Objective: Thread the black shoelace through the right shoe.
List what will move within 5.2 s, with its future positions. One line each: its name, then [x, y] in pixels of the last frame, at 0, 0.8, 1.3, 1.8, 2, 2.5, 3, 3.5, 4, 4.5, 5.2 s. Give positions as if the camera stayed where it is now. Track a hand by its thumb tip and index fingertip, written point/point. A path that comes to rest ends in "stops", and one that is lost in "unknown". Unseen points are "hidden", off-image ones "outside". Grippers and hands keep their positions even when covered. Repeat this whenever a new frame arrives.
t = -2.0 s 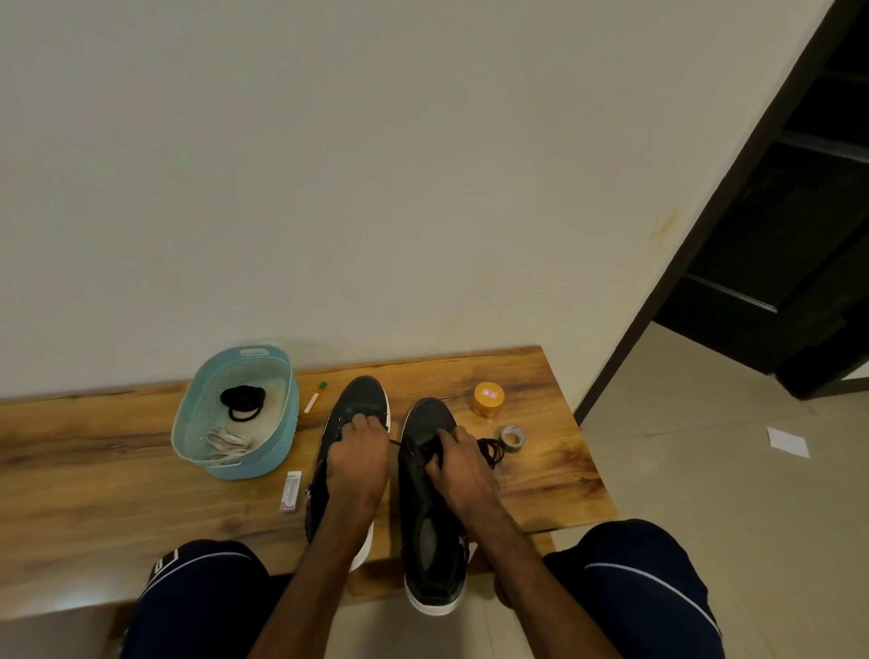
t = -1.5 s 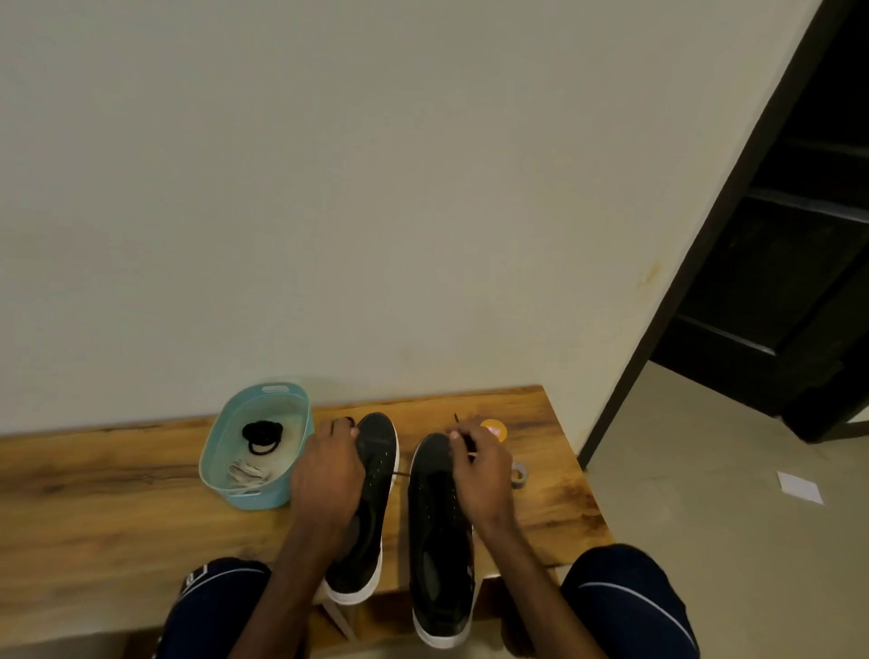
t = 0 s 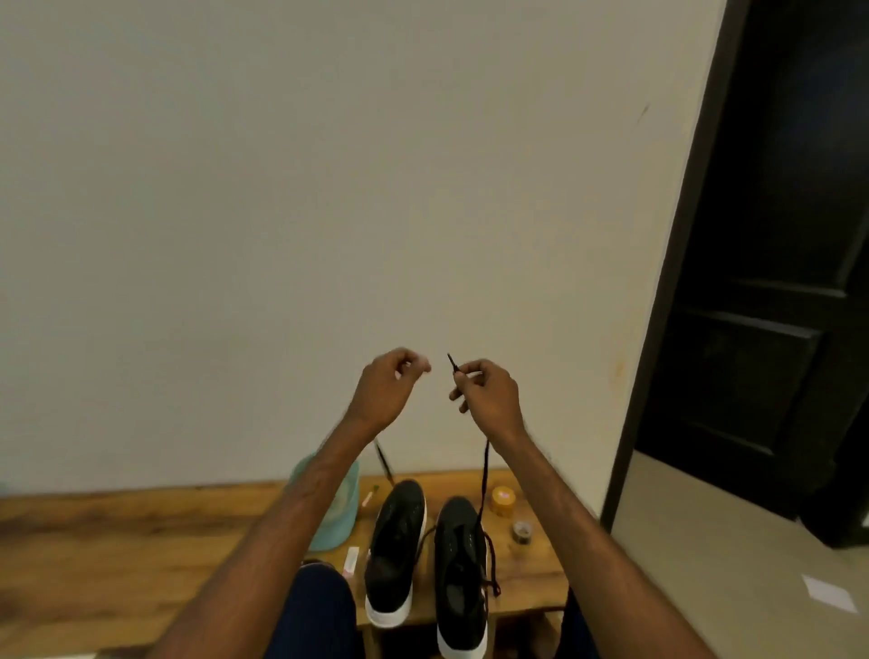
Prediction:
black shoelace: [482, 510] [440, 538] [432, 524] [427, 502] [433, 480] [428, 486] [420, 461] [460, 418] [458, 408] [457, 406] [477, 415]
left hand: [421, 369]/[425, 379] [437, 523]/[431, 527] [396, 502]/[390, 506] [400, 371]/[420, 368] [367, 358]/[407, 353] [393, 368]/[385, 352] [416, 336]/[422, 331] [451, 270]/[450, 268] [444, 247]/[444, 245] stops
right hand: [464, 386]/[461, 385] [455, 565]/[467, 520] [457, 565]/[471, 522] [445, 421]/[446, 406] [437, 401]/[434, 403] [431, 399]/[428, 400] [443, 337]/[441, 340] [464, 262]/[460, 264] [462, 245]/[458, 244] [464, 247]/[460, 244] [483, 252]/[485, 247]

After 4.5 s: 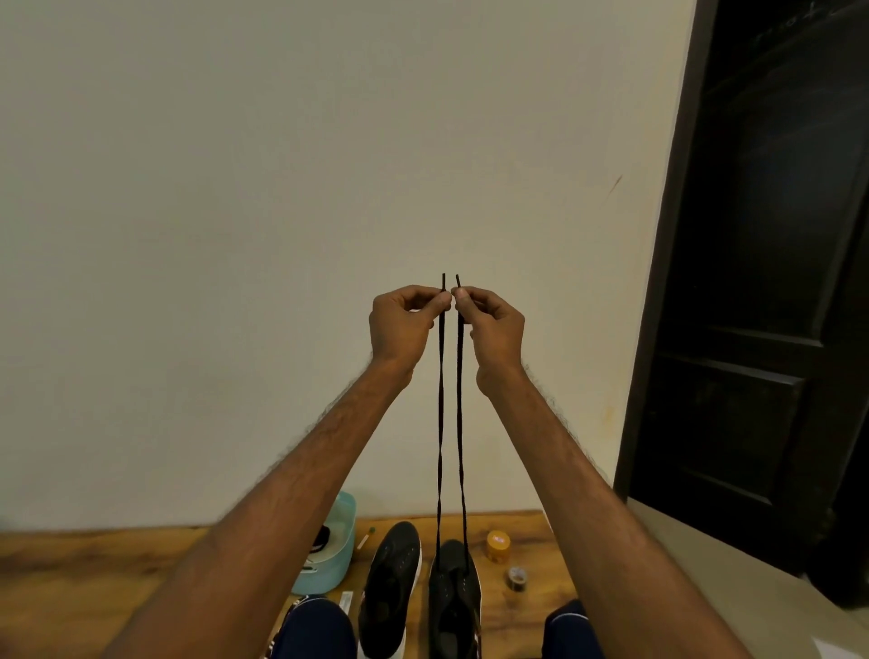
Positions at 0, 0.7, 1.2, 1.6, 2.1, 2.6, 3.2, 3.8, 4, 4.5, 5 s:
black shoelace: [452, 435] [470, 444] [492, 574] [434, 576] [426, 590] [432, 572] [456, 512] [453, 421] [460, 408] [462, 407] [489, 440]
black sneaker with white sole: [454, 607] [454, 607] [454, 607] [454, 607] [453, 602] [454, 600] [458, 558] stops
left hand: [445, 296]/[443, 294] [443, 292]/[442, 291] [389, 453]/[396, 457] [434, 552]/[425, 562] [424, 563]/[423, 565] [422, 559]/[424, 566] [408, 451]/[406, 435] [436, 304]/[418, 296] [447, 286]/[426, 277] [452, 273]/[429, 262] [386, 321]/[373, 313]
right hand: [459, 295]/[456, 292] [476, 299]/[477, 294] [490, 493]/[486, 496] [456, 568]/[454, 569] [458, 577]/[456, 578] [459, 578]/[455, 577] [448, 443]/[446, 445] [448, 308]/[446, 308] [456, 288]/[455, 286] [461, 278]/[460, 276] [497, 303]/[497, 303]

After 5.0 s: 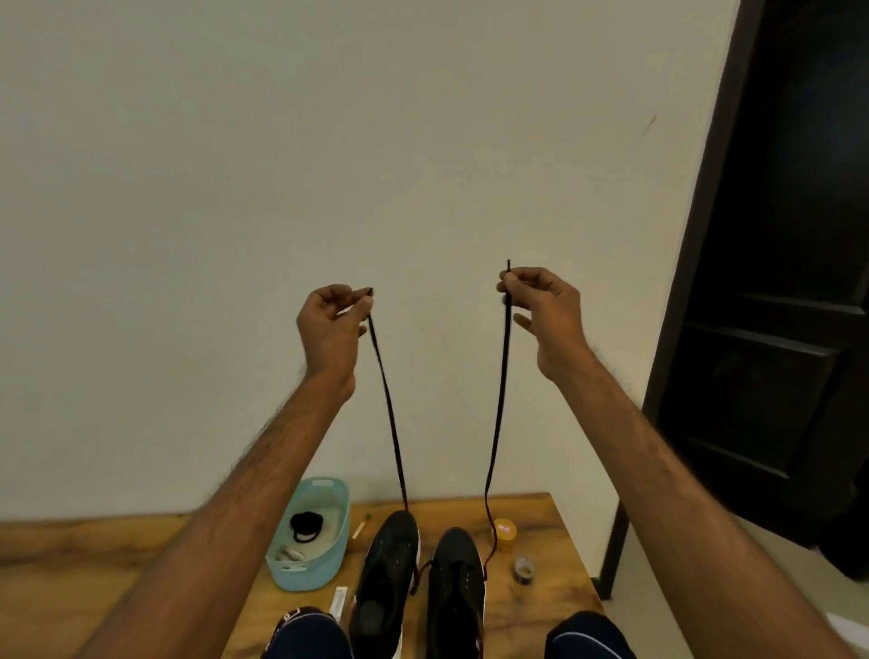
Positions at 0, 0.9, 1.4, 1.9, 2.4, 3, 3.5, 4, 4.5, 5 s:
black shoelace: [494, 448] [511, 613] [505, 617] [495, 623] [491, 613] [436, 575] [400, 537] [364, 557] [392, 580] [415, 528]
black sneaker with white sole: [456, 602] [452, 610] [453, 616] [452, 617] [452, 619] [452, 620] [453, 619] [453, 615] [453, 615] [452, 608]
left hand: [367, 303]/[350, 293] [447, 557]/[429, 561] [438, 570]/[437, 578] [426, 573]/[430, 567] [427, 559]/[428, 557] [439, 570]/[431, 567] [328, 495]/[335, 494] [295, 493]/[310, 502] [368, 531]/[364, 554] [390, 546]/[380, 544]
right hand: [505, 279]/[505, 279] [488, 548]/[490, 552] [462, 569]/[459, 571] [446, 573]/[443, 574] [441, 586]/[449, 580] [443, 587]/[449, 569] [444, 591]/[449, 566] [441, 574]/[445, 551] [427, 558]/[429, 561] [435, 494]/[423, 508]

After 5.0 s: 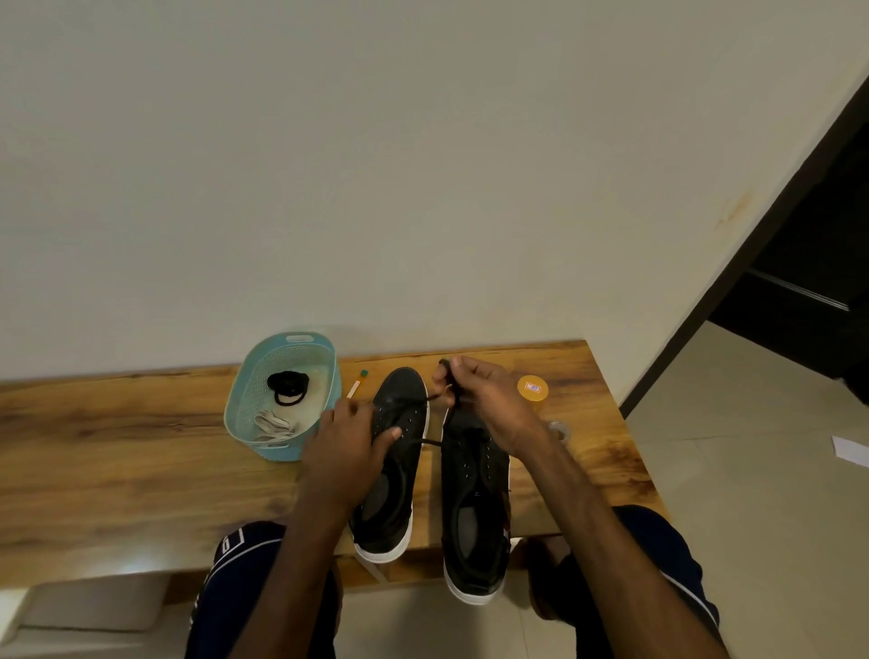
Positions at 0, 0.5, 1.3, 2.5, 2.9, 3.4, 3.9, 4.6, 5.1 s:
black shoelace: [424, 402] [423, 435] [402, 394] [392, 421] [352, 459] [354, 458] [354, 459] [360, 460] [451, 442]
left hand: [391, 422]/[377, 418] [424, 402]/[438, 412] [333, 393]/[337, 379] [380, 360]/[393, 350] [447, 401]/[448, 402] [485, 432]/[481, 427] [486, 438]/[485, 436] [488, 449]/[469, 417] [488, 469]/[431, 425]
right hand: [450, 359]/[433, 378] [434, 383]/[412, 423] [494, 357]/[473, 359] [415, 442]/[405, 449] [468, 463]/[484, 445] [504, 452]/[496, 457] [516, 458]/[498, 456] [508, 425]/[502, 428] [503, 447]/[507, 453]

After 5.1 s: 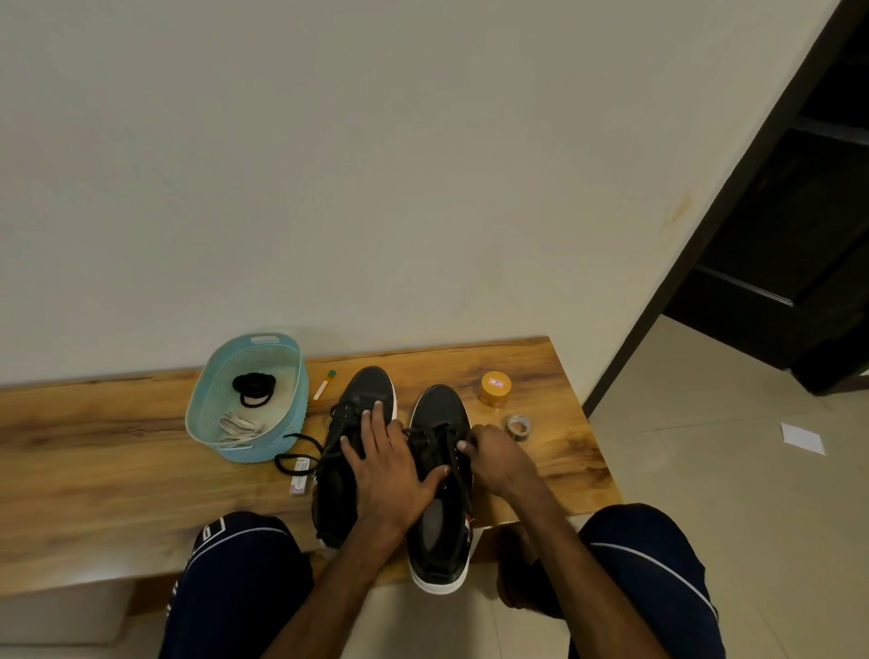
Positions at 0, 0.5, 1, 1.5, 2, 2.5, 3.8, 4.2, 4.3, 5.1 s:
black shoelace: [414, 438] [463, 439] [450, 441] [439, 436] [469, 456] [441, 443] [492, 480] [488, 480] [480, 469] [422, 450]
left hand: [449, 463]/[394, 421] [446, 469]/[386, 436] [445, 469]/[386, 436] [445, 470]/[393, 435] [447, 467]/[400, 440] [412, 443]/[412, 439] [440, 452]/[424, 435] [452, 474]/[426, 445] [449, 469]/[426, 445] [414, 453]/[417, 446]
right hand: [464, 441]/[468, 447] [522, 374]/[514, 395] [466, 456]/[468, 460] [464, 434]/[466, 424] [506, 465]/[513, 463] [466, 449]/[471, 445] [507, 426]/[508, 401] [488, 444]/[493, 437] [488, 449]/[479, 456] [434, 450]/[435, 445]

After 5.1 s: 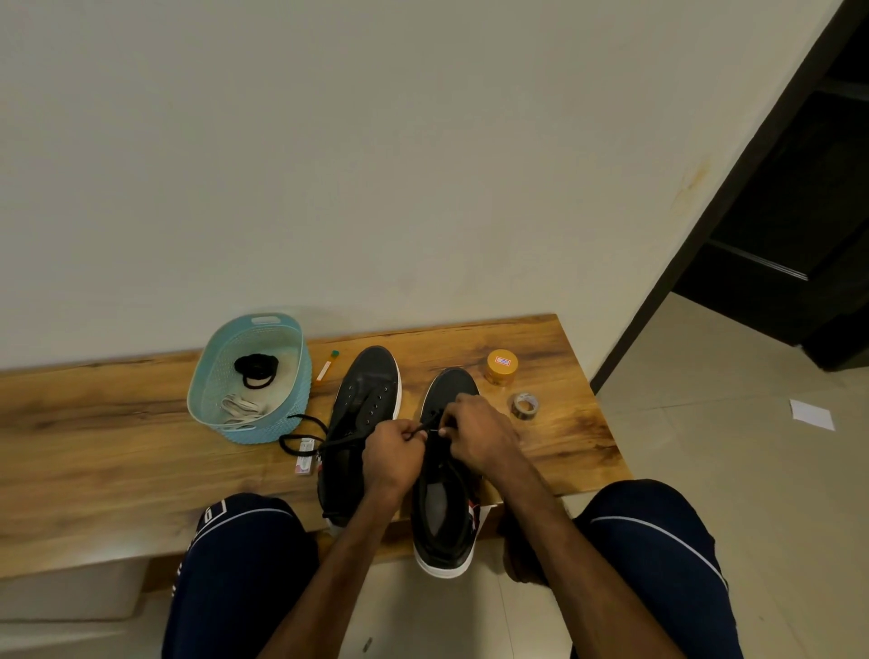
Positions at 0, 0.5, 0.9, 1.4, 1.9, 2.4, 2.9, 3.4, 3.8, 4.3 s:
black shoelace: [429, 429] [440, 435] [402, 431] [381, 410] [403, 431] [390, 434] [399, 437] [376, 440] [375, 454] [391, 452]
left hand: [421, 433]/[424, 426] [427, 425]/[427, 427] [350, 379]/[367, 387] [318, 373]/[326, 377] [426, 441]/[417, 434] [437, 452]/[424, 442] [377, 436]/[370, 442] [336, 462]/[332, 453] [356, 426]/[362, 454] [385, 411]/[392, 426]
right hand: [441, 430]/[442, 424] [438, 427]/[439, 427] [435, 449]/[467, 413] [444, 450]/[494, 437] [448, 463]/[484, 452] [446, 467]/[487, 451] [449, 462]/[487, 443] [418, 431]/[415, 419] [384, 438]/[390, 435] [406, 397]/[376, 412]

